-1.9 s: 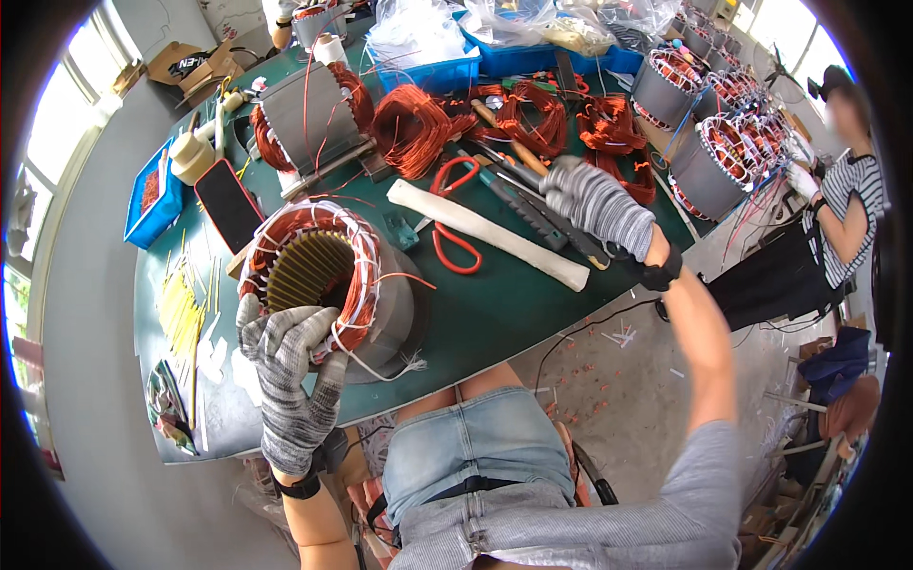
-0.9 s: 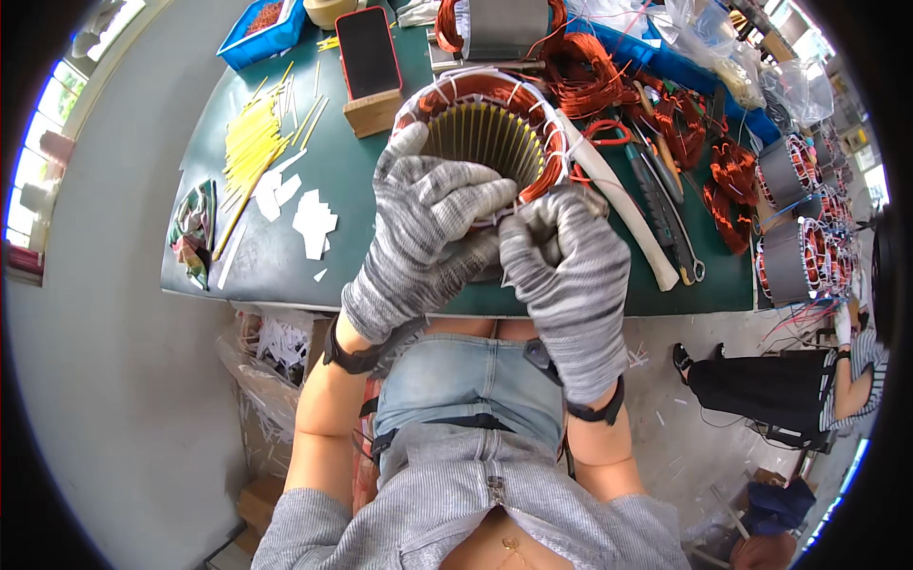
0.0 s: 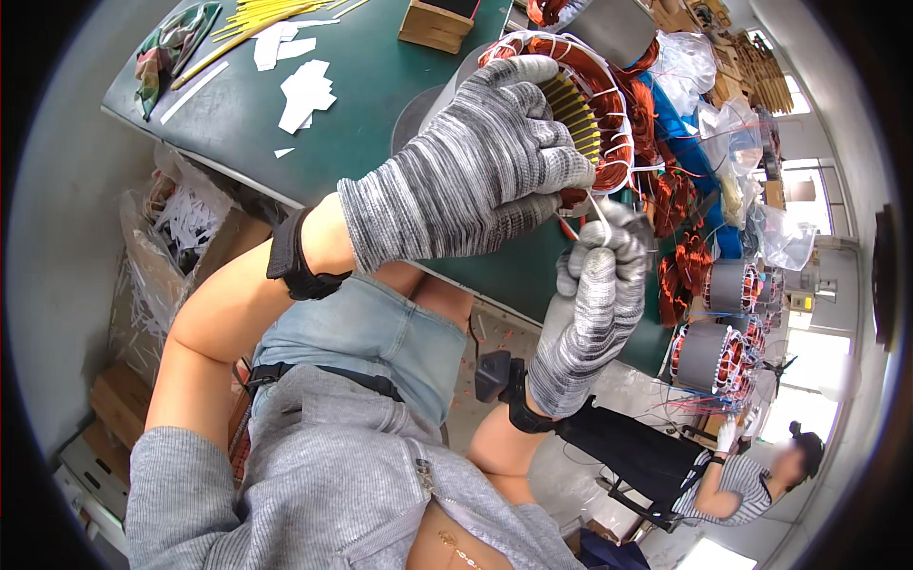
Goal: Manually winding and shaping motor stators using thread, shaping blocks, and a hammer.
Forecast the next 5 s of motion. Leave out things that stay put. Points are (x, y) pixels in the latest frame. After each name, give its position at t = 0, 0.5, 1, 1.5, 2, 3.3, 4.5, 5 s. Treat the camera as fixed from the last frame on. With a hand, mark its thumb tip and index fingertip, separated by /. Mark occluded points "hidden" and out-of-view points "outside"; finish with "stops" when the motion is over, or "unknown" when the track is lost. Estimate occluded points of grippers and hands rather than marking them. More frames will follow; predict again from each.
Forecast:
motor stator with laced copper windings: (535, 125) (547, 125) (522, 129) (527, 134) (548, 153) (536, 134) (552, 120) (551, 127)
white lacing thread tail: (599, 217) (567, 209) (580, 206) (539, 200) (586, 275) (556, 205) (542, 237) (542, 237)
red lighter: hidden hidden hidden hidden hidden hidden (586, 169) (653, 178)
left hand: (545, 203)/(588, 179) (528, 206)/(582, 173) (563, 180)/(556, 151) (555, 165)/(546, 139) (591, 221)/(576, 189) (502, 178)/(533, 158) (515, 203)/(545, 167) (531, 217)/(574, 205)
right hand: (596, 241)/(593, 216) (560, 254)/(558, 250) (603, 214)/(604, 225) (509, 206)/(547, 206) (623, 321)/(621, 291) (559, 225)/(568, 237) (601, 171)/(598, 150) (654, 187)/(660, 171)

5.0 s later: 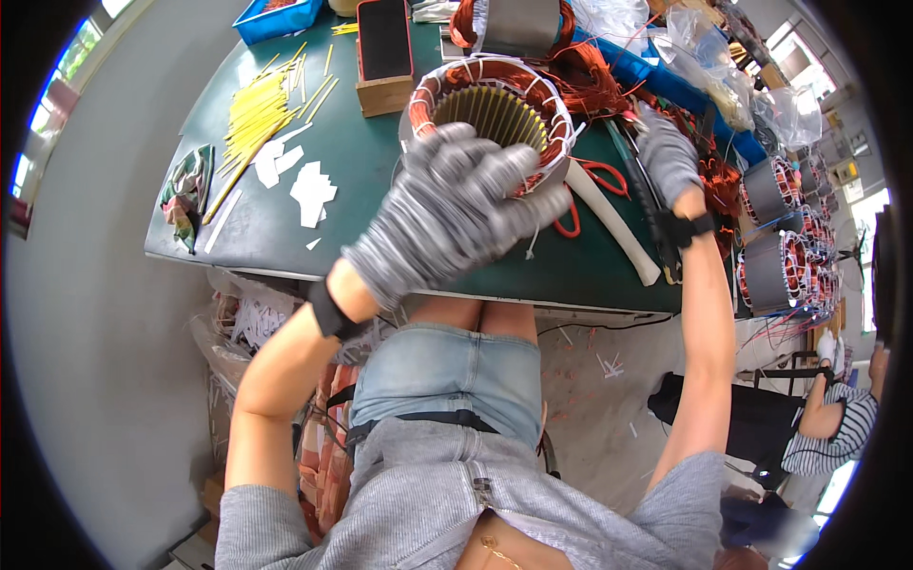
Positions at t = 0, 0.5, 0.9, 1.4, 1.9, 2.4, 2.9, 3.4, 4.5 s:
motor stator with laced copper windings: (488, 135) (476, 139) (476, 139) (476, 139) (476, 139) (476, 139) (476, 139) (475, 140) (477, 151)
white lacing thread tail: (535, 239) (542, 280) (541, 282) (517, 259) (520, 246) (507, 269) hidden hidden hidden
red lighter: (631, 123) (543, 219) (544, 218) (529, 224) (523, 224) (524, 222) (520, 219) (564, 219) hidden
left hand: (512, 217)/(539, 189) (522, 291)/(551, 268) (523, 294)/(551, 266) (518, 275)/(544, 276) (541, 293)/(557, 294) (499, 265)/(521, 299) (344, 252)/(291, 191) (470, 188)/(471, 152) (457, 76)/(474, 63)
right hand: (635, 130)/(634, 113) (516, 238)/(555, 194) (530, 237)/(550, 179) (511, 252)/(537, 196) (511, 234)/(532, 197) (513, 230)/(533, 194) (505, 229)/(525, 191) (557, 244)/(561, 210) (512, 93)/(513, 68)

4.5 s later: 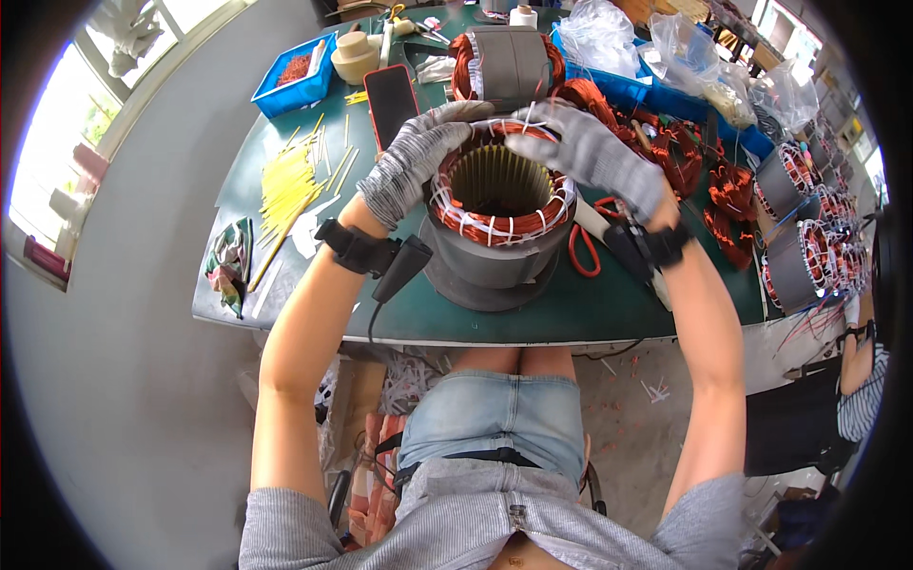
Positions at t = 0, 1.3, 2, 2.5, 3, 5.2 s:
motor stator with laced copper windings: (499, 207) (504, 201) (508, 226) (507, 230) (519, 233) (499, 211)
left hand: (470, 142)/(484, 125) (450, 181)/(477, 132) (528, 182)/(500, 173) (524, 192)/(508, 177) (516, 189)/(526, 163) (469, 193)/(467, 156)
right hand: (523, 148)/(521, 123) (606, 281)/(600, 260) (546, 210)/(561, 180) (552, 219)/(567, 193) (605, 187)/(592, 178) (529, 154)/(535, 136)

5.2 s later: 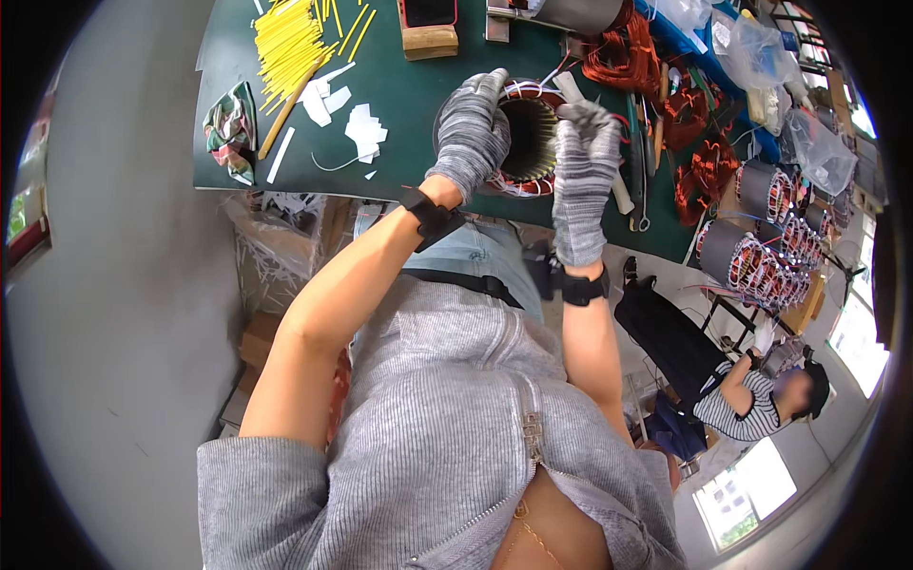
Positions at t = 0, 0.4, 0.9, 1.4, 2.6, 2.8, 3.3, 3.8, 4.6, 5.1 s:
motor stator with laced copper windings: (516, 138) (522, 137) (522, 137) (524, 136) (519, 143) (521, 142) (514, 145) (524, 143) (526, 143) (501, 157)
white-headed mallet with teal handle: (633, 131) (633, 131) (633, 131) (633, 131) (627, 129) (642, 125) (716, 150) (688, 127) (617, 141) (574, 151)
left hand: (496, 112)/(504, 77) (497, 109)/(505, 74) (495, 110)/(506, 76) (489, 117)/(492, 79) (480, 140)/(467, 93) (485, 150)/(465, 102) (460, 137)/(491, 94) (484, 142)/(491, 124) (490, 161)/(484, 142) (478, 140)/(487, 126)
right hand: (560, 120)/(573, 104) (528, 121)/(544, 110) (527, 116)/(542, 104) (524, 117)/(527, 110) (630, 169)/(643, 148) (645, 155)/(661, 128) (744, 195)/(734, 196) (711, 224)/(701, 211) (730, 153)/(717, 121) (688, 223)/(670, 202)

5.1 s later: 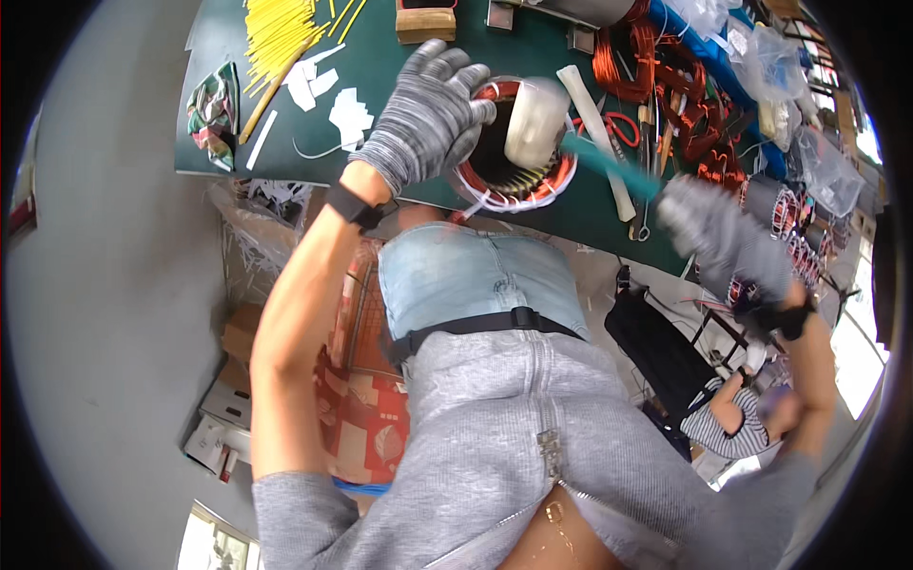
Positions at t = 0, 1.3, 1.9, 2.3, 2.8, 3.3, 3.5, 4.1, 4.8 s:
motor stator with laced copper windings: (511, 144) (530, 127) (509, 127) (536, 120) (501, 126) (526, 131) (534, 124) stops
white-headed mallet with teal handle: (592, 150) (655, 103) hidden hidden (559, 170) (611, 131) (828, 100) (588, 158) (794, 96)
left hand: (487, 123)/(499, 108) (511, 91)/(522, 77) (460, 109)/(480, 99) (502, 77)/(517, 72) (476, 94)/(493, 73) (482, 86)/(500, 77) (517, 75)/(530, 66) (474, 101)/(493, 96) (513, 73)/(539, 71)
right hand: (710, 245)/(691, 219) (725, 256)/(709, 231) (803, 128)/(773, 102) (743, 181)/(725, 159) (685, 235)/(680, 203) (689, 245)/(681, 203) (830, 203)/(809, 146) (699, 230)/(697, 189) (779, 203)/(779, 166)

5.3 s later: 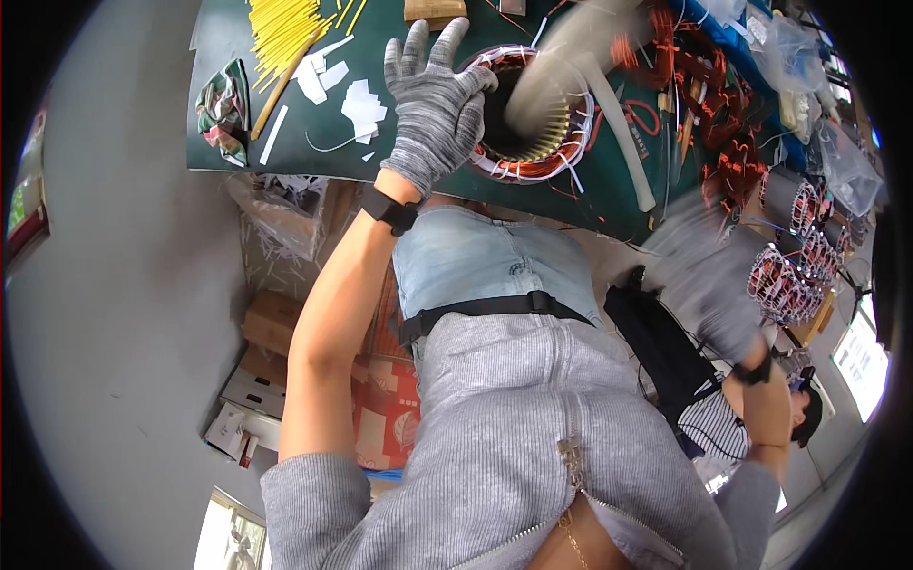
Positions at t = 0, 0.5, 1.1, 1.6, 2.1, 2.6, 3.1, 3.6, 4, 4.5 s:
motor stator with laced copper windings: (525, 114) (514, 127) (527, 121) (516, 126) (517, 131) (526, 133) (527, 119) (530, 127) (505, 119) (519, 145)
white-headed mallet with teal handle: (606, 107) (567, 167) (644, 149) (684, 141) (663, 120) stops
left hand: (473, 97)/(487, 81) (474, 95)/(491, 83) (466, 98)/(485, 81) (469, 115)/(483, 100) (493, 68)/(500, 50) (179, 7)/outside (531, 194)/(533, 168) (538, 203)/(529, 183) (511, 208)/(504, 167) unknown
right hand: (698, 231)/(703, 202) (646, 235)/(654, 190) (785, 168)/(777, 126) (656, 204)/(668, 193) (709, 182)/(714, 172) (610, 120)/(609, 110) (595, 132)/(598, 117) (583, 141)/(590, 122) (560, 134)/(583, 111) (589, 123)/(580, 113)

